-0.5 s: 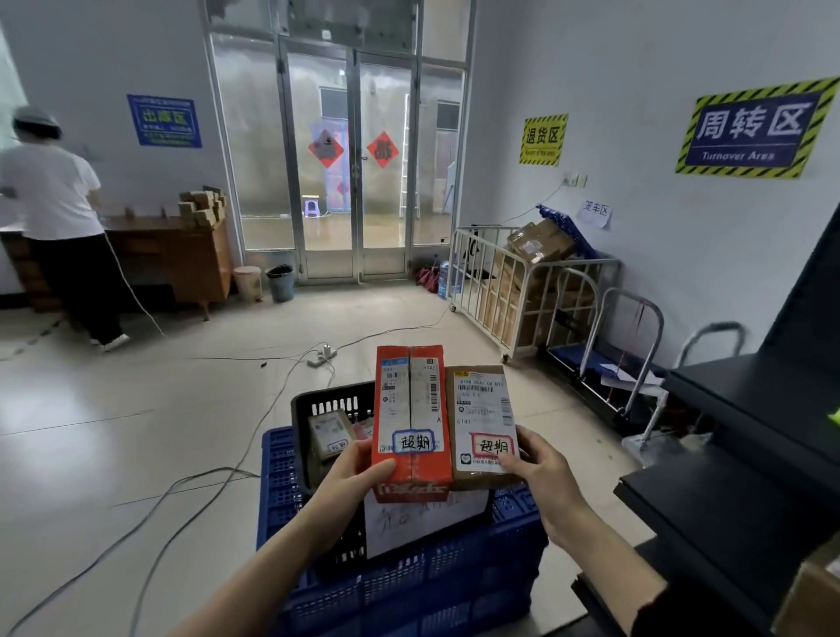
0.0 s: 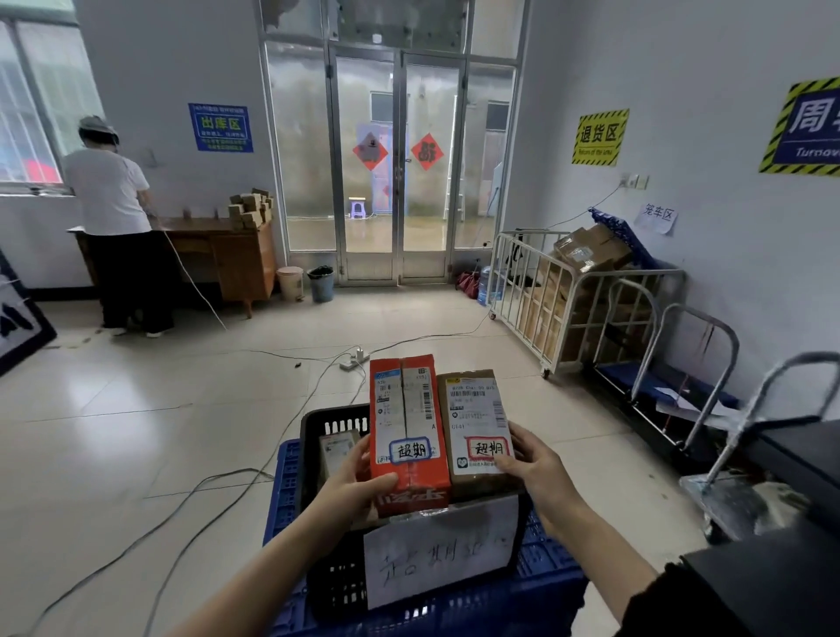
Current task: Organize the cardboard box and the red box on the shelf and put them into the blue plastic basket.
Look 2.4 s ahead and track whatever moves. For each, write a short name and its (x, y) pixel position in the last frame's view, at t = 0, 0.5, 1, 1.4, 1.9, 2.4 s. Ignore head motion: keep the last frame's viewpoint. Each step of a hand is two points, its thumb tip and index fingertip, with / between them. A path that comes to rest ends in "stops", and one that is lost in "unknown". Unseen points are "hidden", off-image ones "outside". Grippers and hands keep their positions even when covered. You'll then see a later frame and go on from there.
red box with white label: (408, 431) (421, 393) (397, 418) (389, 435) (386, 447) (380, 454)
brown cardboard box with red-bordered sticker: (476, 428) (471, 387) (438, 409) (425, 427) (419, 428) (413, 433)
left hand: (409, 479)/(390, 433) (425, 422)/(409, 398) (397, 447)/(388, 434) (385, 460)/(381, 452) (386, 462)/(371, 453) (385, 464)/(362, 451)
right hand: (492, 454)/(492, 421) (486, 405)/(481, 382) (453, 425)/(448, 406) (437, 438)/(435, 427) (429, 441)/(428, 427) (422, 444)/(425, 429)

